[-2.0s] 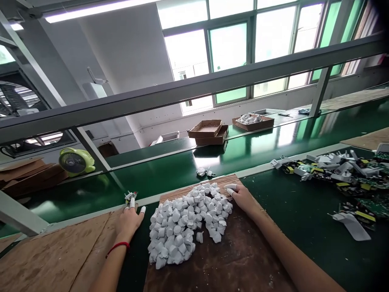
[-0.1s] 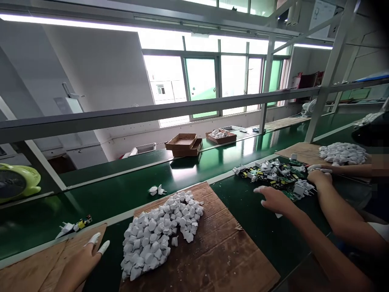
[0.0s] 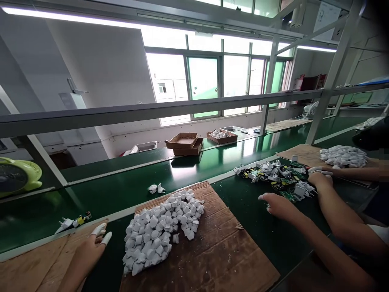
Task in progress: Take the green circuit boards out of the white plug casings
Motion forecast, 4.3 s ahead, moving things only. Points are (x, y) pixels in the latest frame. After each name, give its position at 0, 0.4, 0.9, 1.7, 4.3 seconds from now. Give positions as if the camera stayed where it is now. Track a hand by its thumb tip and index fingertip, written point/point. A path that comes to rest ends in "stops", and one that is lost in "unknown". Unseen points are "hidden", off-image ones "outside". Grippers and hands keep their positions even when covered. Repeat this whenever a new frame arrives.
green circuit board with white plug: (273, 208) (248, 200) (173, 245) (170, 225) (160, 244)
left hand: (106, 239)/(104, 238) (152, 225)/(157, 214) (173, 228)/(185, 229) (153, 222)/(162, 210) (159, 256)/(163, 242)
right hand: (272, 205)/(259, 201) (246, 195)/(238, 194) (178, 219)/(172, 221) (201, 227)/(200, 229) (176, 245)/(166, 230)

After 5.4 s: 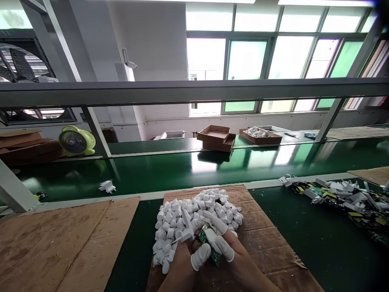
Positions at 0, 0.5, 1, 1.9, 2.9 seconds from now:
green circuit board with white plug: (202, 241) (199, 243) (204, 245) (211, 247) (219, 271)
right hand: (215, 236)/(202, 216) (214, 240)/(202, 213) (219, 226)/(209, 216) unknown

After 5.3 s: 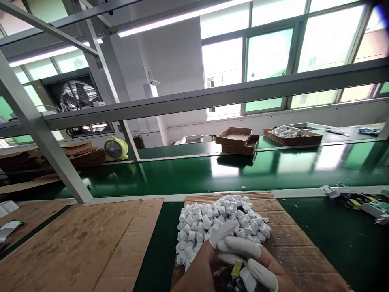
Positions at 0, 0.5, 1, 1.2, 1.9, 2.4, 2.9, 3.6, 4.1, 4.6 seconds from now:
green circuit board with white plug: (237, 277) (245, 273) (172, 198) (168, 199) (151, 190) stops
green circuit board with white plug: hidden hidden hidden hidden hidden (373, 216) (356, 199) (220, 230) (204, 215) (215, 226)
small white pad: hidden hidden (175, 203) (171, 199) (155, 187) stops
left hand: outside/(230, 229) outside/(238, 227) (169, 200)/(173, 193) (161, 201)/(164, 192) (170, 195)/(173, 191) (179, 204)/(176, 197) (187, 207)/(184, 198) (223, 235)/(227, 231) (199, 213)/(202, 201) (215, 223)/(218, 218)
right hand: (250, 263)/(230, 240) (244, 242)/(228, 243) (262, 213)/(245, 214) (265, 213)/(248, 217) (292, 190)/(284, 187) (354, 216)/(355, 215) (358, 196)/(346, 190) (244, 223)/(233, 209) (258, 247)/(249, 243) (255, 241)/(249, 242)

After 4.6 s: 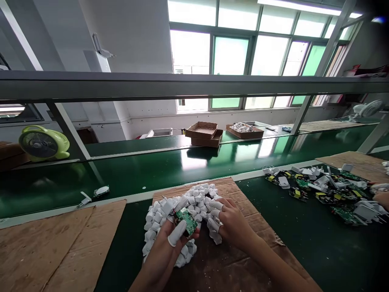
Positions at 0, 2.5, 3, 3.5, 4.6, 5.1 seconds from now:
green circuit board with white plug: (185, 219) (199, 254) (197, 251) (198, 248) (194, 241) (193, 239)
small white pad: hidden (211, 246) (208, 243) (210, 240) (205, 236) (204, 238)
right hand: (220, 222)/(215, 225) (220, 228)/(199, 230) (207, 239)/(197, 235) (208, 232)/(206, 241) (203, 233)/(194, 218) (212, 219)/(200, 212)

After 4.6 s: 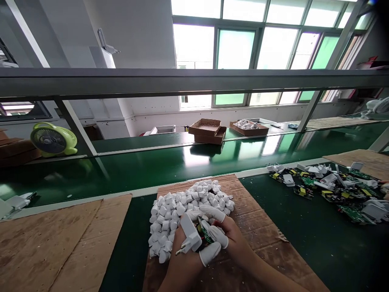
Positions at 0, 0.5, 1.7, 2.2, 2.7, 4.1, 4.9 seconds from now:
green circuit board with white plug: (198, 234) (197, 232) (189, 211) (203, 224) (214, 239) (231, 260) (233, 268)
left hand: (219, 242)/(203, 209) (217, 248)/(200, 224) (203, 222)/(187, 204) (203, 231)/(196, 208) (216, 255)/(210, 218) (231, 289)/(212, 216) (239, 285)/(223, 226)
right hand: (207, 226)/(197, 212) (215, 213)/(203, 207) (227, 235)/(220, 231) (222, 226)/(215, 227) (217, 219)/(209, 209) (232, 244)/(224, 259) (240, 264)/(217, 257)

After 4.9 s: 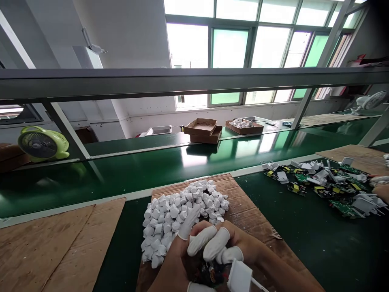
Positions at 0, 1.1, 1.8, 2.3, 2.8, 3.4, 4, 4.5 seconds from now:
green circuit board with white plug: (224, 272) (227, 278) (228, 277) (220, 258) (212, 245) (207, 242) (209, 244) (209, 240)
small white pad: hidden (226, 263) (225, 264) (216, 245) (210, 232) (205, 227) (209, 232) (206, 226)
left hand: (228, 290)/(216, 228) (205, 250)/(205, 249) (195, 249)/(200, 248) (217, 282)/(197, 219) (210, 259)/(188, 216) (213, 250)/(200, 216) (211, 255)/(201, 225) (210, 252)/(194, 213)
right hand: (230, 267)/(207, 262) outside/(213, 286) (227, 252)/(204, 266) (215, 241)/(198, 223) (210, 217)/(201, 233) (205, 227)/(198, 223) (206, 215)/(207, 226) (210, 212)/(208, 229)

